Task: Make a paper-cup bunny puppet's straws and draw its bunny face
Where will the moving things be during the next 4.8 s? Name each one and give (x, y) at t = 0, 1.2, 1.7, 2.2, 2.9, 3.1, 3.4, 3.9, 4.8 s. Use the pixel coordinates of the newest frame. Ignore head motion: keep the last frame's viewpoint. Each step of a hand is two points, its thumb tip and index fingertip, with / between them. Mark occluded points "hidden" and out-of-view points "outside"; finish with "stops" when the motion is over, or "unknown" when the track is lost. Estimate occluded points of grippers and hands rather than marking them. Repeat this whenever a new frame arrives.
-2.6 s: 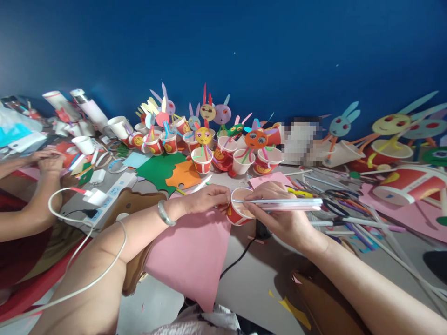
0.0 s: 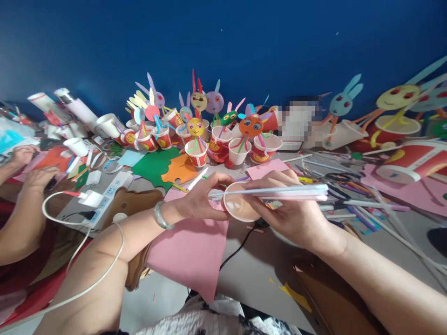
red and white paper cup: (241, 202) (236, 205) (237, 202) (239, 204) (238, 207) stops
bundle of pastel plastic straws: (279, 193) (258, 196) (258, 194) (256, 194) (253, 198) (253, 199) (256, 197) (256, 200) (253, 204)
left hand: (234, 221)/(236, 184) (234, 224)/(246, 185) (227, 206)/(227, 193) (221, 203)/(224, 202) (239, 226)/(243, 195) (239, 227)/(243, 196) (239, 226)/(241, 195) (239, 228)/(240, 199) (239, 229)/(241, 199)
right hand: (246, 194)/(243, 190) (246, 196)/(246, 204) (246, 199)/(247, 206) (245, 200)/(246, 207) (243, 201)/(249, 210) (244, 201)/(247, 209) (242, 201)/(245, 207) (243, 203)/(244, 206) (243, 205)/(239, 207)

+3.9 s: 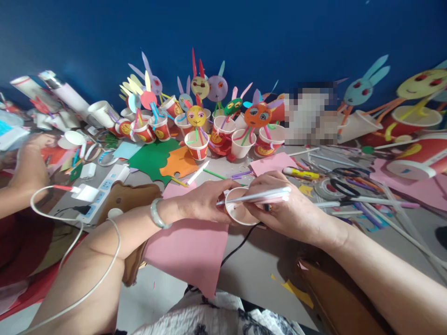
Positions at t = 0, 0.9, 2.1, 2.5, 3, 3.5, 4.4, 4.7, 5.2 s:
red and white paper cup: (242, 206) (241, 207) (242, 206) (241, 205) (244, 209) (244, 202) (239, 182) (237, 190) (235, 192)
bundle of pastel plastic straws: (261, 196) (258, 201) (265, 200) (267, 204) (266, 206) (262, 192) (236, 159) (223, 174) (221, 177)
left hand: (243, 225)/(243, 195) (242, 226)/(244, 194) (241, 225)/(242, 195) (241, 224)/(241, 193) (242, 226)/(243, 198) (240, 224)/(246, 197) (241, 204)/(239, 174) (230, 181)/(233, 157) (219, 171)/(224, 159)
right hand: (247, 199)/(248, 202) (247, 201)/(243, 203) (249, 200)/(246, 205) (248, 200)/(238, 204) (244, 203)/(232, 207) (245, 196)/(239, 202) (239, 196)/(237, 175) (237, 203)/(237, 184) (235, 206)/(235, 185)

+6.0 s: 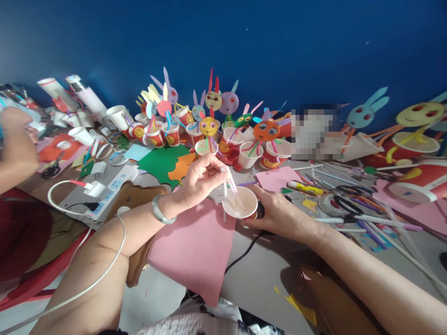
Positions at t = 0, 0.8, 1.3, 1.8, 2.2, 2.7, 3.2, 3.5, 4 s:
red and white paper cup: (240, 204) (251, 220) (252, 225) (251, 222) (252, 218) (247, 203) (249, 198) (250, 197) (250, 193)
bundle of pastel plastic straws: (230, 182) (243, 199) (242, 194) (242, 193) (240, 191) (234, 189) (235, 197) (226, 188) (220, 182)
left hand: (232, 173)/(222, 173) (247, 191)/(243, 193) (251, 191)/(241, 189) (250, 192)/(239, 193) (250, 198)/(241, 199) (243, 193)/(237, 196) (246, 197)/(242, 205) (245, 196)/(241, 200) (241, 183)/(232, 189)
right hand: (243, 217)/(240, 196) (247, 206)/(244, 207) (245, 201)/(250, 208) (247, 203)/(249, 208) (246, 200)/(250, 202) (245, 218)/(242, 196) (240, 212)/(243, 185) (241, 209)/(244, 182) (240, 206)/(245, 177)

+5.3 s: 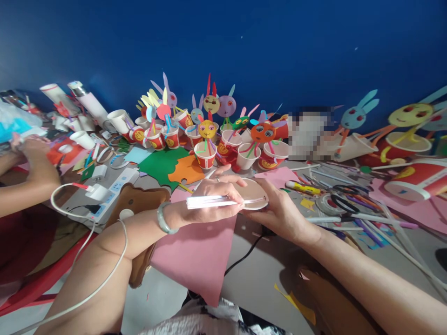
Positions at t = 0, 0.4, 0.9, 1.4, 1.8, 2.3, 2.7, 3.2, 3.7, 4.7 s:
red and white paper cup: (251, 195) (250, 197) (238, 193) (231, 200) (228, 202) (233, 208) (228, 201) (228, 208) stops
bundle of pastel plastic straws: (219, 202) (223, 207) (217, 180) (221, 177) (222, 175) (224, 177) (221, 175) (225, 182) (228, 187) (234, 188)
left hand: (243, 205)/(239, 208) (245, 207)/(243, 209) (241, 186)/(235, 186) (234, 173)/(229, 182) (234, 171)/(230, 175) (221, 160)/(229, 158) (221, 155)/(226, 155) (230, 167)/(240, 167) (234, 178)/(244, 179) (239, 184)/(242, 188)
right hand: (241, 207)/(243, 182) (240, 208)/(242, 185) (250, 191)/(247, 185) (251, 199)/(244, 201) (252, 204)/(245, 206) (250, 203)/(250, 210) (251, 206)/(251, 212) (249, 209)/(247, 214) (247, 208)/(245, 212) (245, 208)/(244, 213)

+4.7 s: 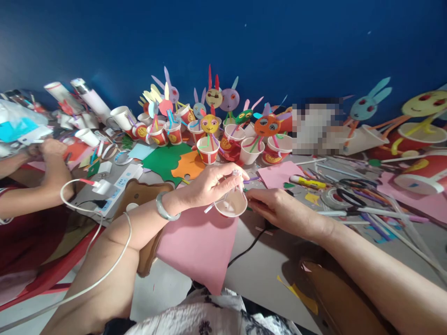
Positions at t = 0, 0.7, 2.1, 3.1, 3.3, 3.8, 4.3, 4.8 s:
red and white paper cup: (230, 202) (231, 202) (253, 179) (253, 183) (252, 185) (258, 198) (259, 202) (259, 202)
bundle of pastel plastic straws: (237, 182) (238, 184) (279, 165) (280, 167) (279, 170) (287, 194) (289, 198) (295, 200)
left hand: (242, 178)/(246, 183) (245, 178)/(245, 187) (238, 178)/(227, 185) (244, 203)/(248, 167) (250, 203)/(256, 175) (249, 214)/(259, 184) (248, 219)/(258, 187) (247, 218)/(258, 185)
right hand: (248, 203)/(247, 208) (241, 214)/(234, 191) (266, 177)/(276, 189) (269, 180)/(278, 191) (267, 183)/(275, 194) (261, 192)/(260, 192) (265, 194)/(263, 197) (264, 195)/(263, 199)

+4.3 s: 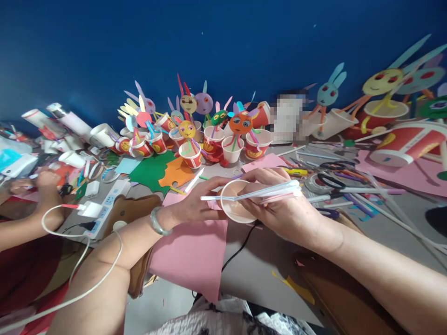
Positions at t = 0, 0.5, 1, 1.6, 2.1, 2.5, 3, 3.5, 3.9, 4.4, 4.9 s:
red and white paper cup: (239, 201) (239, 201) (238, 201) (238, 201) (238, 200) (239, 199) (238, 191) (234, 189) (236, 190) stops
bundle of pastel plastic straws: (265, 193) (269, 194) (273, 194) (267, 195) (266, 195) (261, 194) (281, 199) (262, 220) (264, 219) (270, 217) (270, 202)
left hand: (231, 220)/(237, 185) (229, 218)/(236, 184) (229, 217)/(235, 184) (230, 219)/(235, 184) (230, 218)/(234, 184) (233, 219)/(236, 186) (225, 184)/(222, 170) (228, 188)/(232, 183) (229, 182)/(235, 176) (230, 184)/(236, 179) (222, 177)/(229, 172)
right hand: (241, 193)/(242, 195) (241, 194)/(242, 197) (239, 194)/(240, 196) (239, 194)/(240, 198) (238, 194)/(240, 197) (237, 192)/(241, 197) (245, 185)/(241, 187) (243, 188)/(240, 193) (240, 191)/(238, 191) (239, 192)/(236, 190) (239, 189)/(234, 185)

